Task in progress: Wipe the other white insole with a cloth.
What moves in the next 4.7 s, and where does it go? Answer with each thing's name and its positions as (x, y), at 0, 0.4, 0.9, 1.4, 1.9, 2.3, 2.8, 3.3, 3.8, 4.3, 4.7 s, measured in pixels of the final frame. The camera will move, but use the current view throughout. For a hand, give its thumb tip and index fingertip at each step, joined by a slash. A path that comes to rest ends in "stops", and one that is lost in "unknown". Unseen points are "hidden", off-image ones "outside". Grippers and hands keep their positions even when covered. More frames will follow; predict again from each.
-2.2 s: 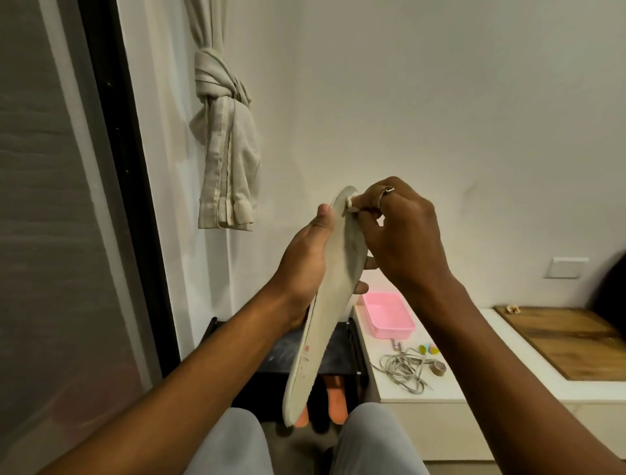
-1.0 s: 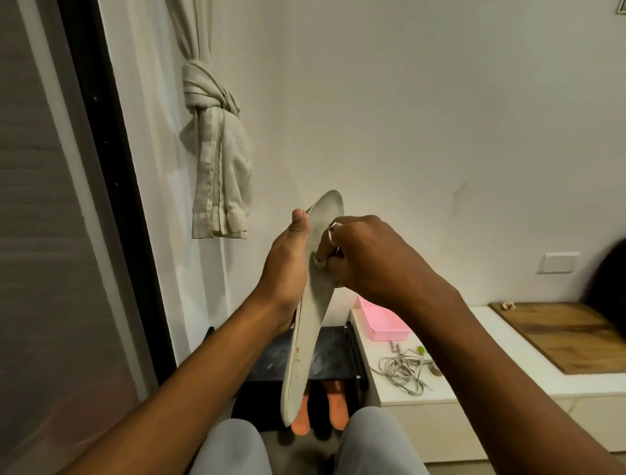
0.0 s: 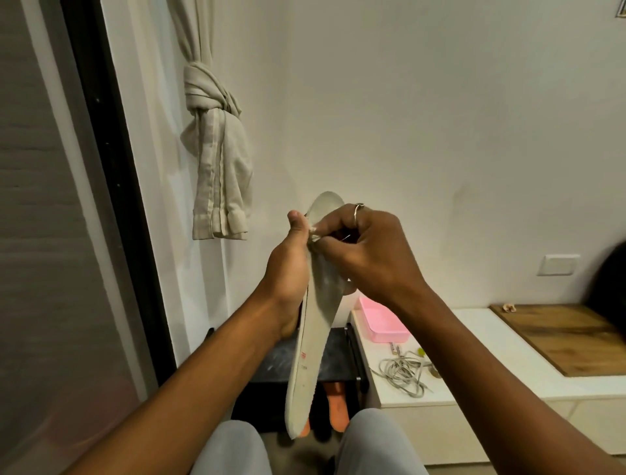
white insole: (318, 308) (307, 303) (324, 304) (314, 301) (321, 282) (319, 286) (314, 282) (315, 280) (317, 280) (340, 293) (332, 292)
small wad of white cloth: (313, 234) (298, 252) (338, 204) (318, 257) (328, 233) (331, 228) (320, 243) (319, 242) (321, 223) (359, 193) (325, 237)
left hand: (293, 213)/(339, 229) (277, 206)/(331, 231) (319, 215)/(350, 221) (306, 205)/(329, 206) (306, 210)/(348, 219) (309, 213)/(347, 226) (307, 210)/(343, 222) (303, 207)/(343, 214) (304, 209)/(346, 219) (336, 225)/(372, 246) (314, 216)/(364, 234)
right hand: (314, 237)/(313, 234) (301, 254)/(298, 252) (355, 211)/(344, 207) (323, 255)/(315, 254) (339, 234)/(332, 234) (345, 228)/(337, 227) (325, 242)/(324, 241) (342, 246)/(324, 242) (323, 232)/(324, 226) (369, 200)/(364, 189) (327, 233)/(325, 226)

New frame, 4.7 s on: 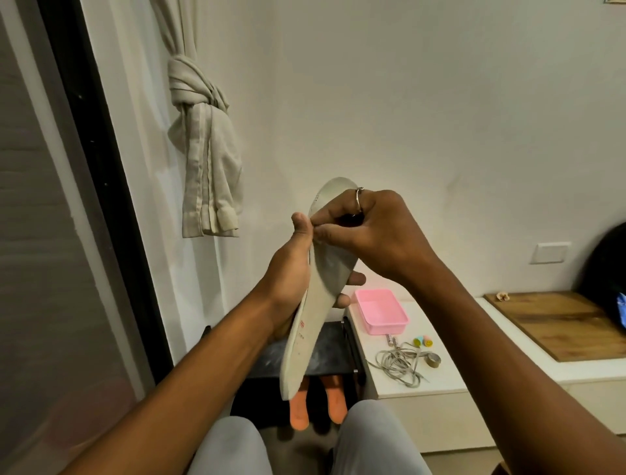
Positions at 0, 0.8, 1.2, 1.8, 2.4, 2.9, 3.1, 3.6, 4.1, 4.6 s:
white insole: (323, 286) (317, 277) (322, 282) (324, 285) (321, 286) (327, 277) (315, 272) (330, 288) (306, 278) (302, 271)
small wad of white cloth: (314, 231) (323, 246) (340, 204) (332, 201) (318, 238) (352, 206) (324, 239) (333, 202) (301, 231) (300, 254)
left hand: (303, 210)/(354, 226) (301, 208)/(336, 213) (309, 211)/(348, 221) (320, 214)/(347, 212) (308, 212)/(350, 219) (325, 212)/(333, 186) (304, 203)/(320, 183) (316, 217)/(353, 227) (288, 203)/(335, 227) (284, 199)/(329, 221)
right hand: (316, 226)/(314, 219) (334, 244)/(324, 243) (350, 208)/(342, 202) (340, 203)/(335, 193) (317, 232)/(313, 227) (366, 207)/(350, 205) (332, 236)/(323, 234) (337, 206)/(338, 201) (307, 235)/(308, 233) (310, 258)/(313, 257)

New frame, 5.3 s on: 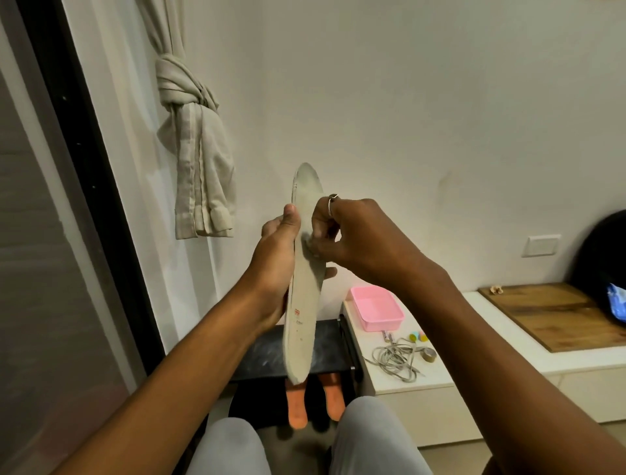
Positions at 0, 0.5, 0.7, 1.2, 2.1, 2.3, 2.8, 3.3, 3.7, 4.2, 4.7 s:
white insole: (307, 269) (309, 249) (284, 241) (301, 252) (302, 247) (316, 253) (292, 244) (317, 268) (335, 277) (308, 246) (308, 238)
small wad of white cloth: (310, 243) (299, 219) (267, 246) (289, 227) (308, 239) (328, 211) (288, 249) (310, 221) (341, 187) (306, 221) (312, 230)
left hand: (293, 204)/(315, 218) (280, 198)/(332, 199) (261, 192)/(322, 222) (272, 200)/(334, 213) (290, 202)/(330, 226) (298, 204)/(339, 232) (280, 199)/(317, 213) (307, 209)/(350, 230) (328, 223)/(359, 249) (294, 202)/(331, 220) (290, 200)/(324, 207)
right hand: (309, 241)/(320, 240) (301, 218)/(324, 214) (274, 243)/(300, 236) (292, 226)/(313, 227) (311, 231)/(327, 239) (339, 210)/(345, 220) (298, 247)/(311, 249) (309, 218)/(328, 225) (353, 187)/(366, 202) (311, 221)/(323, 226) (321, 223)/(338, 229)

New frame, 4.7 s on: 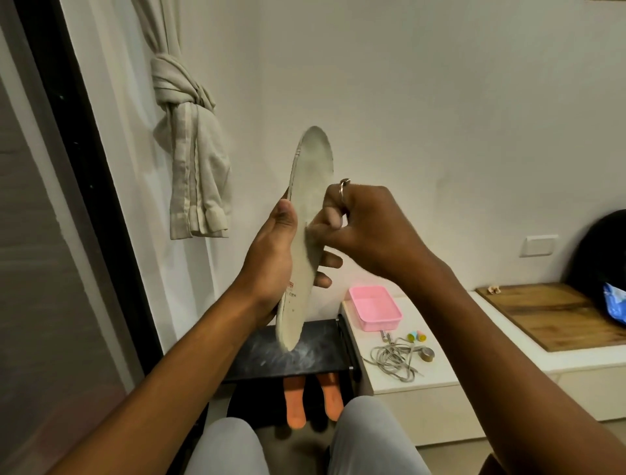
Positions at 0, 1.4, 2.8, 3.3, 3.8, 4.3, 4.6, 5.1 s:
white insole: (306, 238) (312, 250) (305, 256) (288, 250) (292, 250) (262, 237) (252, 233) (309, 242)
small wad of white cloth: (310, 230) (327, 213) (296, 222) (276, 248) (280, 235) (247, 267) (240, 281) (305, 211)
left hand: (289, 200)/(323, 207) (300, 206)/(327, 209) (282, 207)/(331, 226) (263, 201)/(311, 225) (264, 203)/(314, 224) (237, 192)/(282, 203) (224, 189)/(270, 201) (302, 210)/(337, 222)
right hand: (320, 223)/(337, 229) (341, 209)/(351, 218) (300, 217)/(313, 222) (283, 248)/(302, 249) (285, 233)/(296, 237) (256, 266)/(288, 267) (247, 274)/(283, 274) (309, 212)/(319, 218)

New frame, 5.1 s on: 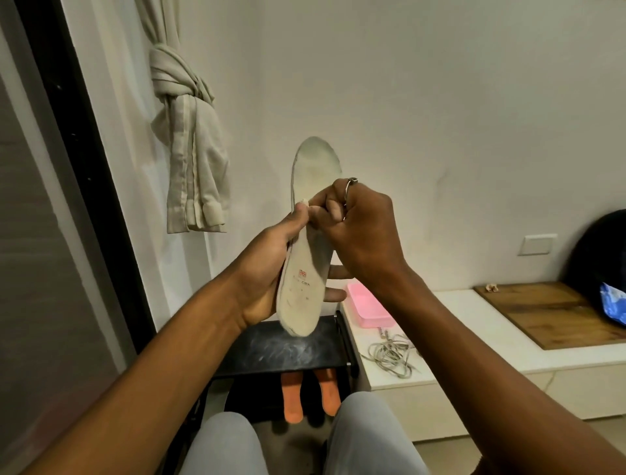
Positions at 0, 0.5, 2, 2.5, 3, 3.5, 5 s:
white insole: (310, 237) (280, 223) (285, 236) (293, 234) (269, 222) (298, 233) (308, 240)
small wad of white cloth: (306, 206) (269, 262) (282, 262) (284, 225) (254, 263) (288, 223) (309, 221)
left hand: (303, 204)/(338, 217) (265, 191)/(309, 215) (268, 205)/(303, 215) (268, 196)/(319, 218) (251, 190)/(294, 205) (273, 199)/(324, 215) (285, 203)/(328, 222)
right hand: (310, 206)/(320, 212) (278, 258)/(298, 258) (289, 262)/(309, 262) (290, 222)/(297, 228) (260, 258)/(289, 260) (291, 223)/(300, 226) (322, 218)/(325, 229)

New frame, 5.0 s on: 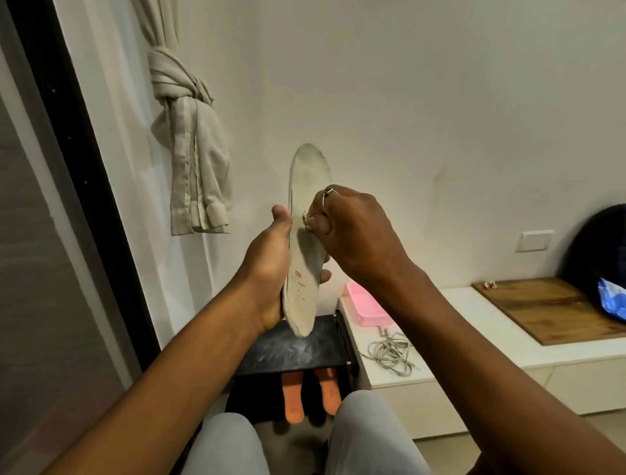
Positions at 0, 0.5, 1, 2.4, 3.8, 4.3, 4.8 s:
white insole: (305, 240) (280, 228) (302, 215) (266, 215) (295, 206) (279, 208) (302, 213)
small wad of white cloth: (306, 221) (284, 276) (294, 215) (265, 272) (301, 220) (280, 258) (294, 224)
left hand: (281, 204)/(325, 222) (251, 198)/(301, 214) (275, 193)/(332, 208) (254, 195)/(286, 211) (274, 204)/(317, 216) (257, 198)/(286, 204) (277, 209)/(323, 221)
right hand: (318, 218)/(322, 229) (297, 273)/(314, 270) (302, 211)/(309, 221) (275, 272)/(307, 257) (317, 220)/(321, 228) (294, 258)/(305, 258) (295, 222)/(304, 227)

